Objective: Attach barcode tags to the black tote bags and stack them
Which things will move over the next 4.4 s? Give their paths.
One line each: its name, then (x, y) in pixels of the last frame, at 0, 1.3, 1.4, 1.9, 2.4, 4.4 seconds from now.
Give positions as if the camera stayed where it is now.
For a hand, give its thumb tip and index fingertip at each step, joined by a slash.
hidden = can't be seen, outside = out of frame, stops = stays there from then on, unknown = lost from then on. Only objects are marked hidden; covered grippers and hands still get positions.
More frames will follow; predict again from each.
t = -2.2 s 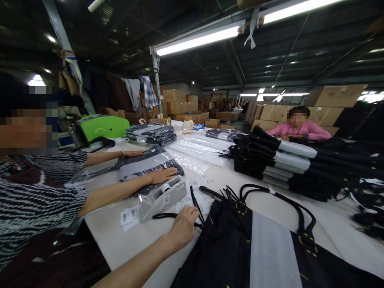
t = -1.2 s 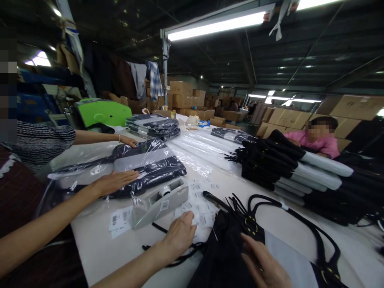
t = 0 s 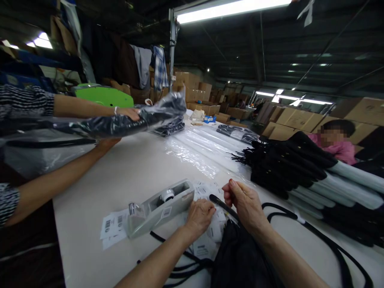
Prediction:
left hand: (212, 207)/(215, 211) (212, 195)/(212, 199) (210, 193)/(211, 197) (217, 202)/(220, 210) (211, 227)/(205, 217) (202, 211)/(208, 201)
right hand: (229, 179)/(223, 189) (227, 214)/(224, 210) (229, 213)/(226, 210) (215, 204)/(211, 198) (235, 203)/(229, 202) (246, 200)/(240, 198)

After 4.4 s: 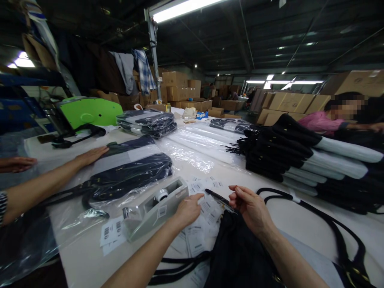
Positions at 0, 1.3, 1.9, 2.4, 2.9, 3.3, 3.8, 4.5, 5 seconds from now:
thin white tag fastener string: hidden (212, 210) (208, 205) (209, 209) (205, 201) (201, 194) (197, 199) (198, 205) (217, 195)
left hand: (198, 206)/(204, 195) (206, 205)/(209, 204) (202, 208)/(206, 204) (202, 209)/(204, 204) (191, 195)/(195, 196) (196, 199)/(197, 195) (194, 199)/(196, 197) (192, 200)/(195, 198) (191, 206)/(197, 203)
right hand: (235, 188)/(230, 188) (217, 211)/(216, 202) (211, 207)/(210, 204) (215, 207)/(217, 206) (235, 218)/(230, 204) (209, 192)/(205, 198) (201, 199)/(199, 200) (204, 208)/(204, 206) (220, 193)/(221, 190)

